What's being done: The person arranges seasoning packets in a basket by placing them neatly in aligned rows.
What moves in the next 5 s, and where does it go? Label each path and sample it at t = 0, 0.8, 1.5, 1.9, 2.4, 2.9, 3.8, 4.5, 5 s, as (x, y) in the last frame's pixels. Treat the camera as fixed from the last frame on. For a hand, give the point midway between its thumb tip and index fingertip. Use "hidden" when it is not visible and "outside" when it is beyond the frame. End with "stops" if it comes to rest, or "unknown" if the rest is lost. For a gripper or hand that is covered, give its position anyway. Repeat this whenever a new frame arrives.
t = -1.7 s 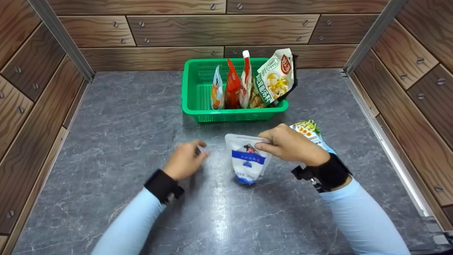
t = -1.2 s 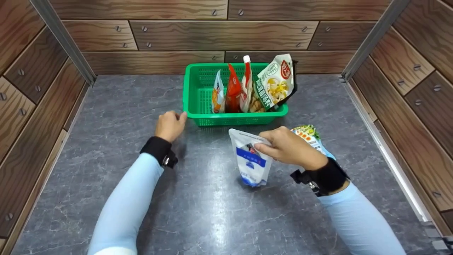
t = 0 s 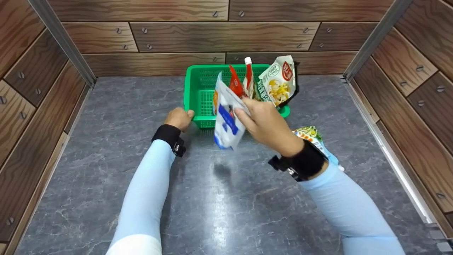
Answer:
white and blue salt pouch: (229, 117) (209, 80) (205, 89) (205, 95) stops
left hand: (198, 122) (197, 123) (198, 121) (196, 121) (196, 121) (197, 121) (198, 150) (209, 168) (210, 168)
right hand: (244, 117) (223, 77) (216, 88) (216, 86) (212, 92) (213, 105) (307, 145) (314, 161) (312, 162)

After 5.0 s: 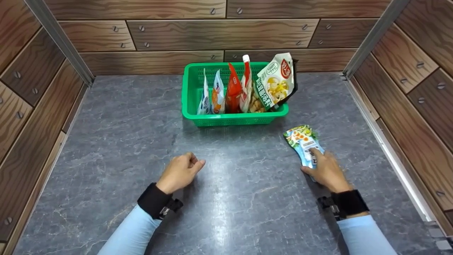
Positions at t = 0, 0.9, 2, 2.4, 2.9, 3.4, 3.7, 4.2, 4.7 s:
light blue Heinz spout pouch: (309, 149) (261, 158) (241, 170) (244, 170) (245, 171) (244, 168) (244, 167) stops
left hand: (208, 167) (219, 171) (237, 174) (237, 174) (237, 175) (236, 173) (235, 172) (239, 160) (246, 170)
right hand: (310, 161) (273, 170) (258, 173) (276, 168) (269, 170) (262, 165) (262, 164) (262, 158) (255, 158)

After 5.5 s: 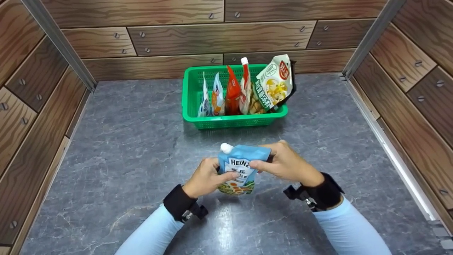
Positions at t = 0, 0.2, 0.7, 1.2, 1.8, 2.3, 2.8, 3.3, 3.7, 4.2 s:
light blue Heinz spout pouch: (239, 170) (239, 173) (237, 176) (242, 173) (238, 168) (228, 153) (207, 102) (195, 83) (195, 88) (193, 93)
left hand: (245, 174) (246, 176) (241, 178) (208, 138) (194, 121) stops
right hand: (255, 165) (256, 167) (255, 168) (258, 163) (252, 157) (242, 143) (224, 97) (210, 79) (205, 85) (200, 87)

